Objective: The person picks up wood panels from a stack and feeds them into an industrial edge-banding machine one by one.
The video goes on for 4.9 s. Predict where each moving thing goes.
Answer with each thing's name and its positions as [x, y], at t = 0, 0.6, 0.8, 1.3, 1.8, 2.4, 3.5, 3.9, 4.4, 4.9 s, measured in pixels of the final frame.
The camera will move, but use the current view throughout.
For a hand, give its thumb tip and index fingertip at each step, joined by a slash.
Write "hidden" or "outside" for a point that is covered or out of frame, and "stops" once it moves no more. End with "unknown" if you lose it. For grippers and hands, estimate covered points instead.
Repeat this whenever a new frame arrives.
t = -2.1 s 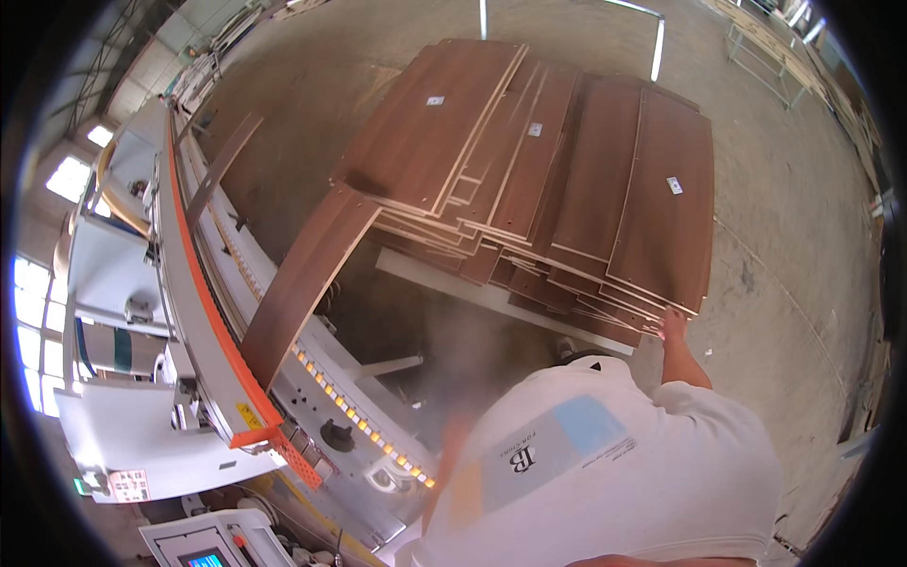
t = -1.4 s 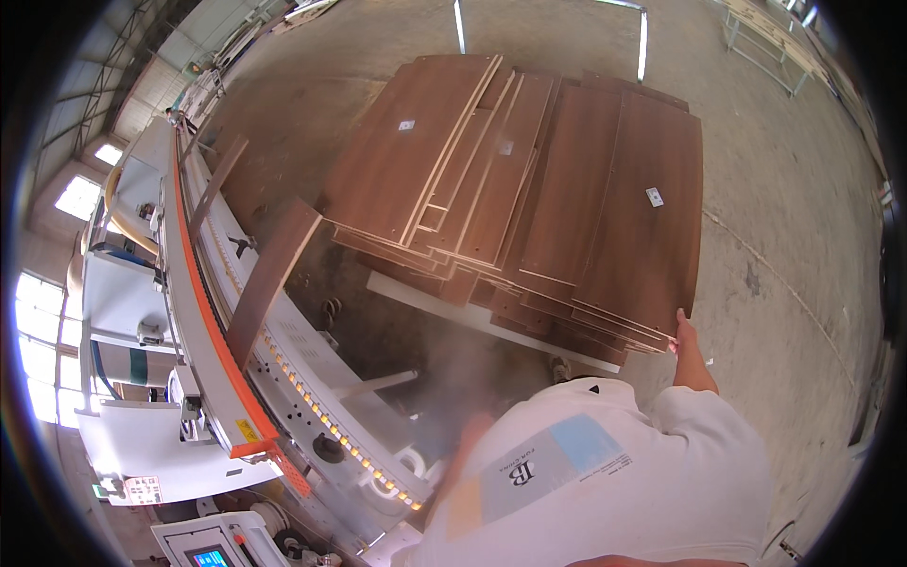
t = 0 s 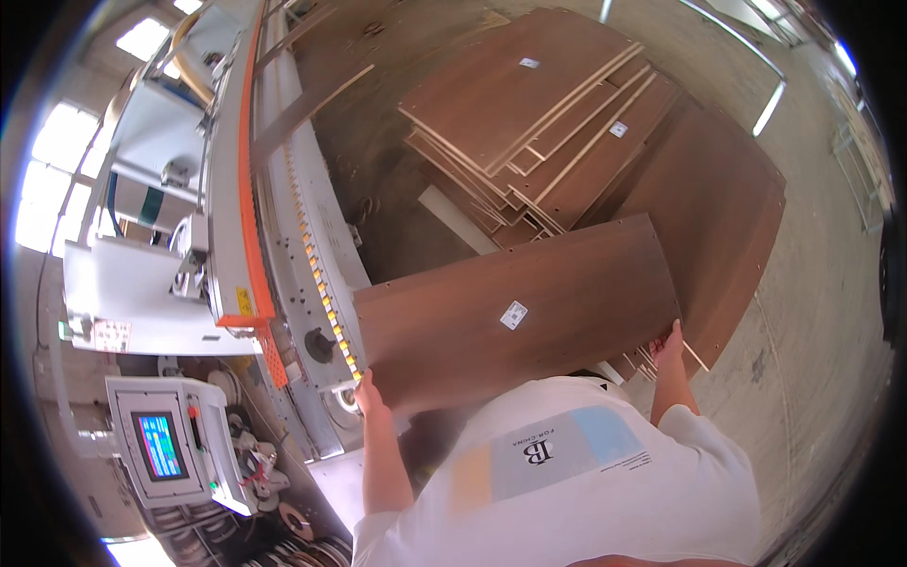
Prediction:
medium brown wood panel with label: [517, 315] [434, 327] [398, 338] [367, 340] [356, 294] [297, 107] stops
wide grooved brown wood panel with label: [517, 82] [517, 82] [517, 82] [517, 82] [517, 82] [517, 82] [522, 96] [511, 139] [508, 159] [465, 213]
left hand: [369, 370]/[373, 370] [342, 403]/[348, 410] [338, 404]/[321, 403] [358, 391]/[341, 385] [339, 350]/[322, 346] [418, 365]/[416, 357] [437, 397]/[437, 393] [453, 305]/[457, 304] [453, 282]/[459, 283] [374, 346]/[383, 349]
right hand: [677, 317]/[666, 322] [617, 276]/[612, 282] [583, 292]/[579, 296] [541, 307]/[541, 307] [507, 257]/[510, 261] [510, 231]/[511, 235] [517, 193]/[517, 204] [501, 277]/[501, 285] [519, 283]/[521, 290] [612, 163]/[616, 166]

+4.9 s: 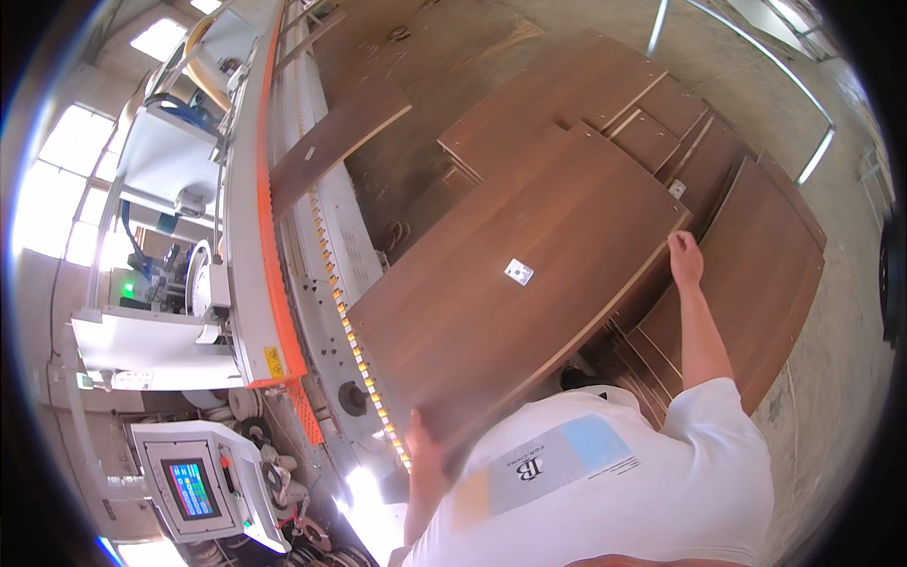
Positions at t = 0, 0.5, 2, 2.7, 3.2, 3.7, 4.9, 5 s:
wide grooved brown wood panel with label: [516, 279] [473, 335] [393, 439] [394, 359] [300, 210] stops
small brown wood panel with label: [645, 140] [645, 140] [645, 140] [645, 140] [645, 140] [634, 169] [482, 350] [463, 356]
left hand: [415, 410]/[424, 409] [390, 452]/[404, 452] [414, 464]/[396, 460] [430, 423]/[425, 419] [497, 447]/[495, 440] [493, 440]/[490, 433] [478, 364]/[463, 359] [465, 371]/[451, 369]
right hand: [674, 236]/[676, 235] [653, 222]/[661, 234] [613, 360]/[617, 360] [579, 302]/[580, 300] [613, 228]/[611, 230] [624, 218]/[626, 222] [502, 288]/[488, 266] [479, 298]/[460, 277]

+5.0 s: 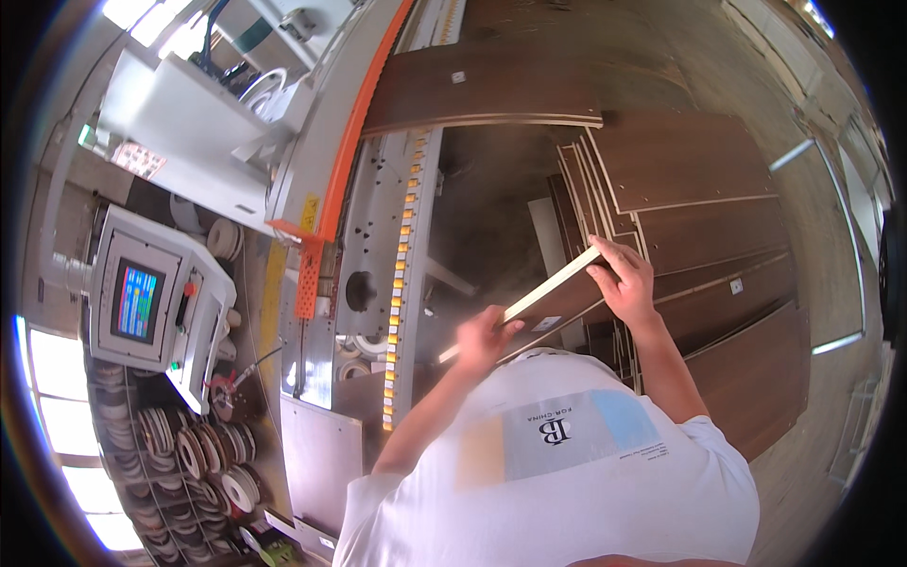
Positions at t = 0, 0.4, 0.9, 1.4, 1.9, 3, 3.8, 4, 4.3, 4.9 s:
small brown wood panel with label: [546, 309] [475, 301] [400, 316] [362, 319] [368, 286] [437, 45] stops
long plain brown wood panel: [682, 159] [682, 159] [682, 159] [682, 159] [682, 159] [680, 191] [683, 225] [674, 233] [666, 234] [666, 234]
black utility knife: [183, 309] [183, 309] [183, 309] [183, 309] [183, 309] [183, 309] [183, 309] [183, 309] [174, 285] [487, 283]
left hand: [521, 324]/[505, 314] [456, 331]/[446, 332] [384, 333]/[396, 333] [367, 336]/[359, 340] [371, 306]/[354, 314] [454, 326]/[453, 321] [206, 306]/[204, 303] [180, 306]/[176, 296] [177, 292]/[168, 284] [479, 301]/[479, 292]
right hand: [594, 265]/[596, 238] [546, 246]/[541, 223] [551, 279]/[551, 269] [578, 301]/[578, 294] [583, 321]/[585, 315] [635, 214]/[626, 212] [673, 320]/[669, 321] [658, 329]/[655, 325] [637, 372]/[637, 373] [631, 353]/[630, 352]

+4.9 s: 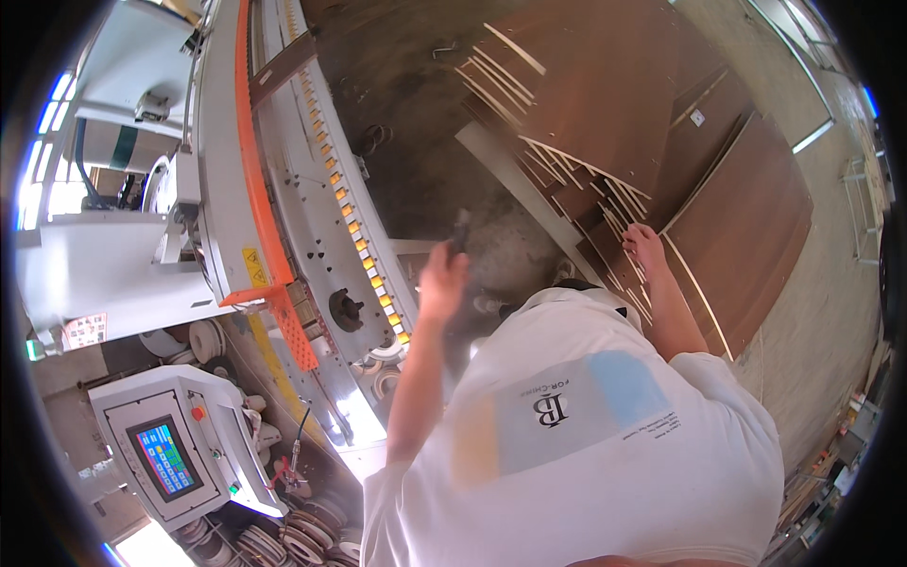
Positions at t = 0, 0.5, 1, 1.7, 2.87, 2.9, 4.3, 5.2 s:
long plain brown wood panel: [607, 96] [607, 99] [604, 110] [603, 112] [599, 112] [598, 112] [597, 113] [597, 119]
black utility knife: [459, 234] [557, 211] [592, 184] [562, 175] hidden hidden hidden hidden
left hand: [462, 256]/[456, 247] [564, 211]/[558, 216] [595, 186]/[582, 195] [564, 174]/[554, 185] [528, 161]/[520, 175] [522, 160]/[514, 174] [525, 162]/[514, 168] [522, 156]/[509, 167]
right hand: [632, 226]/[629, 226] [653, 196]/[650, 200] [641, 190]/[637, 199] stops

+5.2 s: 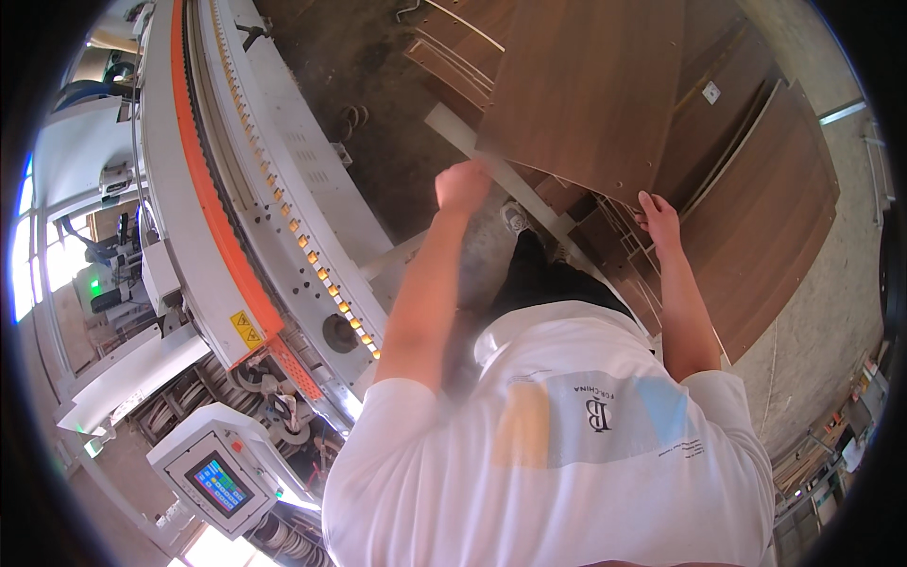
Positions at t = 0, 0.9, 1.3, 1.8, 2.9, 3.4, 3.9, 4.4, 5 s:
long plain brown wood panel: [585, 96] [582, 90] [584, 77] [595, 62] [595, 62] [589, 63] [585, 97] [514, 193] [464, 270]
black utility knife: hidden [551, 187] [532, 302] [418, 339] [244, 454] [247, 461] stops
left hand: [491, 163]/[478, 174] [574, 188]/[561, 199] [547, 278]/[545, 282] [427, 338]/[422, 327] [245, 458]/[235, 456] [391, 316]/[388, 307] [509, 224]/[516, 225] [404, 330]/[411, 326] [377, 388]/[383, 390]
right hand: [642, 193]/[641, 198] [639, 193]/[636, 197] [637, 187]/[631, 194] [597, 205]/[592, 210] [602, 265]/[606, 271] [620, 183]/[619, 186] [575, 228]/[571, 235] [689, 120]/[699, 117] [645, 174]/[642, 186]

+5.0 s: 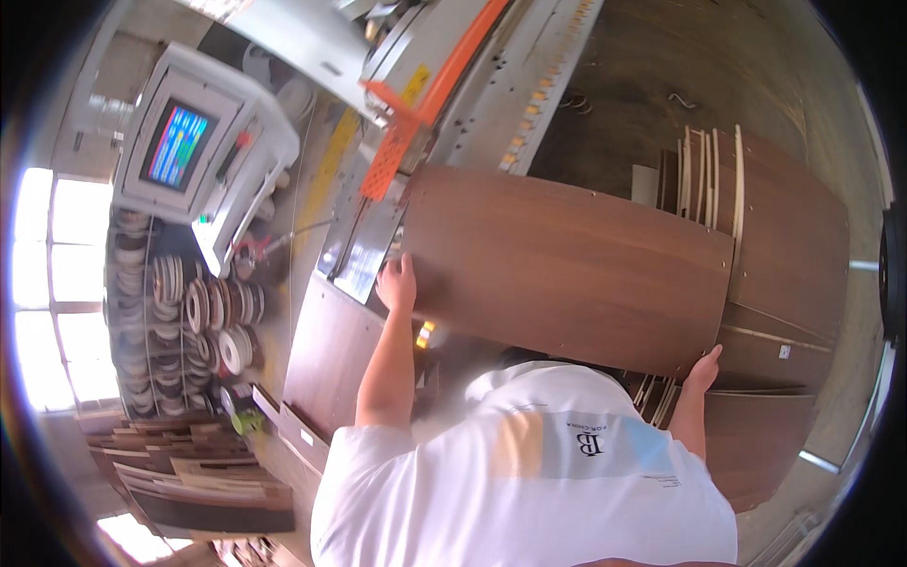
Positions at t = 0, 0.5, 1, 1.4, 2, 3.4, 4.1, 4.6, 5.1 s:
long plain brown wood panel: [567, 265] [513, 259] [527, 235] [566, 198] [661, 38] [661, 38] [661, 38] hidden hidden
wide plain brown wood panel: [791, 234] [791, 234] [791, 234] [791, 234] [784, 243] [755, 268] [664, 275] [560, 278] [477, 290]
left hand: [407, 256]/[399, 264] [442, 287]/[430, 267] [452, 256]/[439, 238] [462, 221]/[457, 207] [495, 345]/[497, 339] [646, 270]/[637, 277] [506, 266]/[500, 274] [408, 283]/[409, 291] [422, 341]/[412, 321]
right hand: [719, 344]/[703, 351] [657, 368]/[646, 362] [666, 341]/[658, 340] [673, 299]/[665, 300] [728, 298]/[721, 299] [704, 344]/[699, 344] [743, 377]/[730, 390] [691, 380]/[677, 382] [625, 386]/[616, 379]

